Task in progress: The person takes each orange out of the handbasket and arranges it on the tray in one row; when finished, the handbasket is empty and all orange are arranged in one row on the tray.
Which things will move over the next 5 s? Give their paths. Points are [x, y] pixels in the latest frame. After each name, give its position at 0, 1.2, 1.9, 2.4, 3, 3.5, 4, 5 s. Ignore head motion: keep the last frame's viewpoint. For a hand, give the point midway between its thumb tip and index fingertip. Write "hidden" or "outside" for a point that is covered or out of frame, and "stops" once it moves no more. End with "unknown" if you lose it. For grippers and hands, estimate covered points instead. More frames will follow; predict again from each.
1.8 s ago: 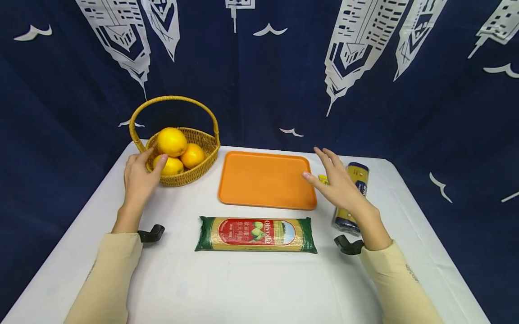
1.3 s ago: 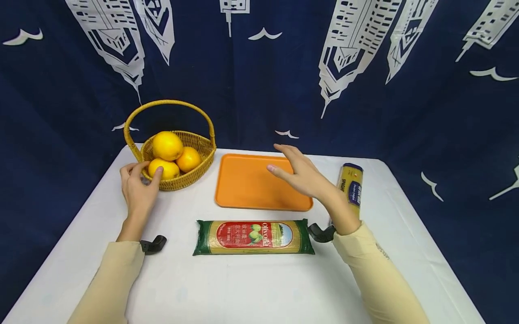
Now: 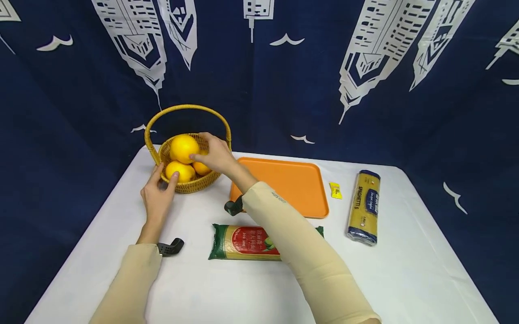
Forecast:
orange: [184, 148] [214, 157] [248, 160] [250, 162] [256, 162] stops
right hand: [200, 145] [216, 152] [251, 156] [256, 154] [255, 148] [224, 157] [189, 165] [182, 167]

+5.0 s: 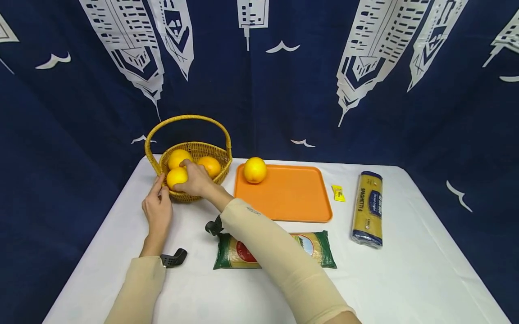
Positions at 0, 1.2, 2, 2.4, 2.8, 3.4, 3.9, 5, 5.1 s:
orange: [179, 179] [265, 154] [268, 168] stops
right hand: [183, 176] [269, 149] [274, 162] [280, 156] [265, 147] [231, 153] [212, 158] [203, 170] [205, 169]

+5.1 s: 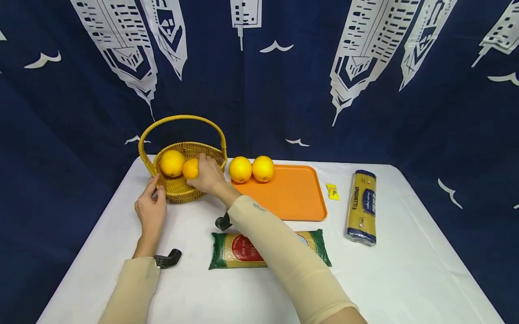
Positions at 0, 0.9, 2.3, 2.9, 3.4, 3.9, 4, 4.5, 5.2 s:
orange: [194, 170] [220, 169] [287, 171] stops
right hand: [199, 169] [223, 167] [291, 170] [293, 169] [291, 164] [264, 158] [255, 160] [221, 167] [195, 163]

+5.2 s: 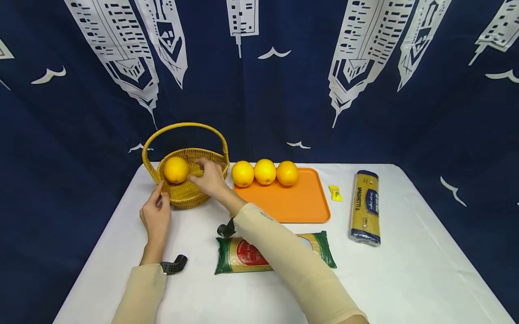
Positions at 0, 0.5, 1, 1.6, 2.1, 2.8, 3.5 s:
orange: [176, 170] [176, 170] [175, 171] [183, 173] [198, 170] [257, 160] [310, 165]
right hand: [198, 168] [184, 164] [179, 167] [187, 168] [202, 166] [261, 155] [314, 161]

